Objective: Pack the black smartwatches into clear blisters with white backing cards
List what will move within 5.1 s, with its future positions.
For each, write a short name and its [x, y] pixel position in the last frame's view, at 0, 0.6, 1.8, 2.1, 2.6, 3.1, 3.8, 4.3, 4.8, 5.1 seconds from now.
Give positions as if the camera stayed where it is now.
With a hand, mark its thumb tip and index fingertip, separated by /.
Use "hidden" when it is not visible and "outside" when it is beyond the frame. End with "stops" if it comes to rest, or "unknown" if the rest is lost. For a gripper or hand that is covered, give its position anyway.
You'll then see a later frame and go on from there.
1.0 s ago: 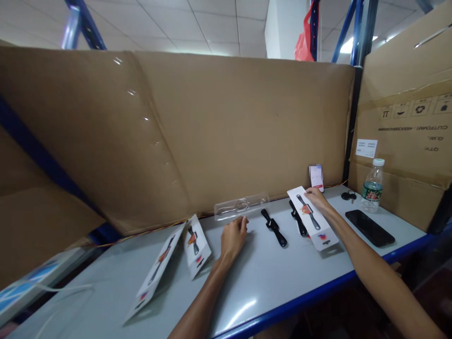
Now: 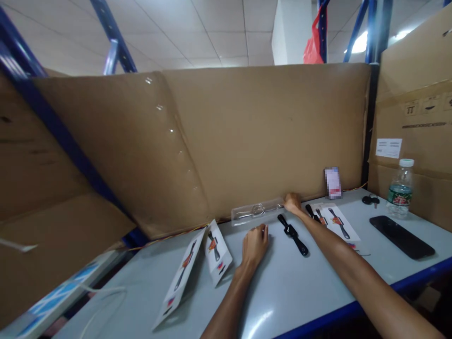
white printed backing card: [339, 223] [339, 223] [339, 223] [339, 223] [339, 223] [343, 229] [353, 225] [306, 338] [295, 326] [282, 289]
clear plastic blister: [258, 211] [257, 209] [272, 211] [286, 218] [265, 221] [259, 222] [250, 225] [247, 224] [246, 224] [258, 220]
left hand: [267, 228]/[268, 234] [265, 226]/[268, 229] [254, 231]/[249, 217] [263, 226]/[256, 210] [252, 211]/[262, 213] [245, 215]/[260, 210] [239, 214]/[257, 206] [237, 215]/[254, 209] [238, 215]/[255, 210] [250, 213]/[268, 214]
right hand: [283, 203]/[284, 202] [284, 201]/[283, 204] [309, 190]/[307, 191] [295, 202]/[295, 205] [268, 233]/[272, 240] [328, 212]/[335, 214] [350, 219]/[355, 223] [320, 334]/[319, 335] [302, 319]/[309, 324] [281, 270]/[289, 272]

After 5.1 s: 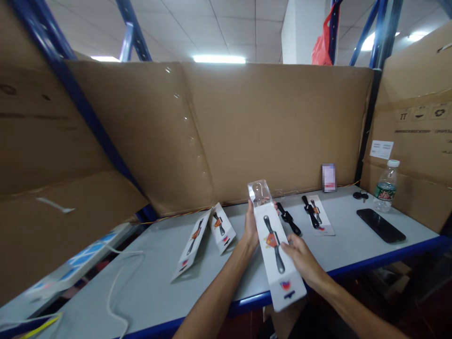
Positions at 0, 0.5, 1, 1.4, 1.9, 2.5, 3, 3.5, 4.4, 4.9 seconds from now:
white printed backing card: [278, 254] [262, 233] [254, 209] [254, 209] [254, 211] [257, 222] [358, 240] [340, 225] stops
black smartwatch: [288, 218] [288, 218] [288, 218] [288, 218] [288, 218] [288, 218] [288, 218] [288, 218] [265, 207] [262, 207]
clear plastic blister: [261, 200] [244, 202] [252, 207] [252, 207] [250, 210] [250, 209] [242, 208] [244, 209] [261, 212] [259, 214]
left hand: [252, 197]/[269, 199] [234, 199]/[252, 192] [238, 200]/[257, 196] [239, 200]/[257, 195] [239, 203]/[257, 197] [237, 204]/[254, 196] [226, 202]/[244, 197] [232, 203]/[249, 198] [255, 202]/[265, 200] [255, 202]/[263, 203]
right hand: [278, 240]/[284, 245] [281, 262]/[282, 279] [266, 227]/[262, 240] [274, 228]/[274, 236] [260, 229]/[263, 241] [269, 246]/[271, 256] [379, 283]/[376, 300] [308, 236]/[316, 246] [270, 217]/[271, 223] [269, 218]/[263, 209]

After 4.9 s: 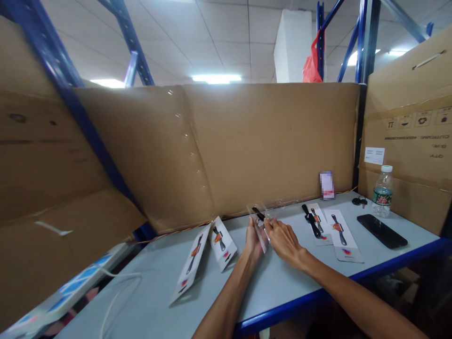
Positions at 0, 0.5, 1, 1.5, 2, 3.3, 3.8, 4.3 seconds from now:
white printed backing card: [341, 234] [341, 234] [347, 230] [312, 278] [297, 285] [247, 224] [241, 229] [239, 232]
black smartwatch: [262, 218] [256, 226] [251, 224] [253, 223] [253, 224] hidden hidden hidden
left hand: [255, 214]/[263, 215] [245, 220]/[259, 211] [239, 220]/[253, 210] [240, 219]/[253, 211] [242, 218]/[253, 213] [245, 214]/[246, 212] [244, 219]/[237, 207] [262, 218]/[263, 213]
right hand: [270, 229]/[264, 221] [277, 232]/[277, 219] [356, 252]/[364, 233] [330, 281]/[335, 287] [305, 287]/[314, 297] [279, 199]/[278, 200] [312, 195]/[309, 197] [296, 197]/[295, 198]

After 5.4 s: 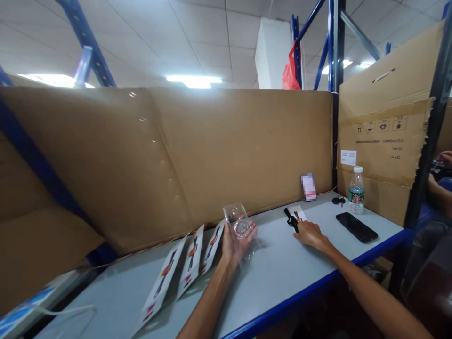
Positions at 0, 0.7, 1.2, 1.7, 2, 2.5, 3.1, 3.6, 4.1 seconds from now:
white printed backing card: [299, 218] [299, 218] [299, 218] [304, 229] [314, 242] [293, 297] [301, 290] [288, 304] [270, 294]
black smartwatch: [292, 222] [255, 219] [250, 236] [236, 233] [233, 234] [237, 232] [238, 232] [239, 234] hidden
clear plastic blister: [239, 229] [249, 232] [250, 237] [237, 236] [234, 236] [237, 235] [235, 233] [238, 235] hidden
left hand: [228, 221]/[244, 214] [240, 221]/[251, 215] [244, 225]/[257, 221] [222, 227]/[235, 217] [218, 227]/[234, 217] [222, 224]/[238, 216] [225, 220]/[238, 215] [226, 224]/[239, 217] unknown
right hand: [298, 234]/[298, 229] [271, 237]/[266, 230] [258, 256]/[249, 249] [311, 244]/[315, 225] [315, 245]/[317, 245] [300, 292]/[302, 302] [303, 284]/[304, 288] [298, 301]/[298, 305] [277, 285]/[280, 293]

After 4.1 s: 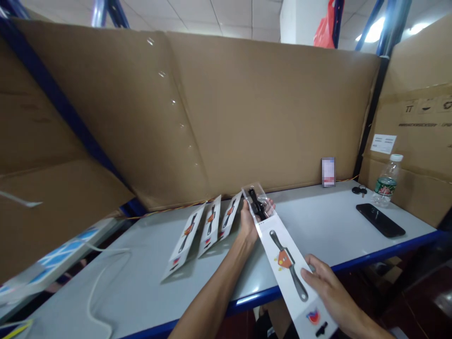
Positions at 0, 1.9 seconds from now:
white printed backing card: [292, 273] [266, 214]
right hand: [298, 265]/[297, 272] [274, 231]/[274, 250]

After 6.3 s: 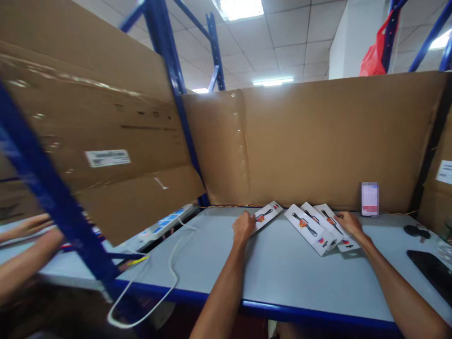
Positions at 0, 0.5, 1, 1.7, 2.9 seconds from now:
white printed backing card: [323, 224] [323, 224] [323, 224] [323, 224] [270, 209]
white printed backing card: [338, 228] [327, 229] [317, 211] [337, 210] [315, 229]
white carded blister pack: [265, 217] [282, 224] [279, 218] [281, 217] [239, 228]
white carded blister pack: [308, 228] [308, 228] [308, 228] [308, 228] [256, 220]
left hand: [255, 215]/[249, 217] [287, 219]/[280, 210] [300, 225]/[294, 220] [290, 227]/[289, 224] [268, 223]/[272, 224]
right hand: [335, 217]/[337, 218] [322, 220]/[322, 222] [300, 233]/[297, 227] [347, 211]/[339, 200] [324, 232]/[324, 229]

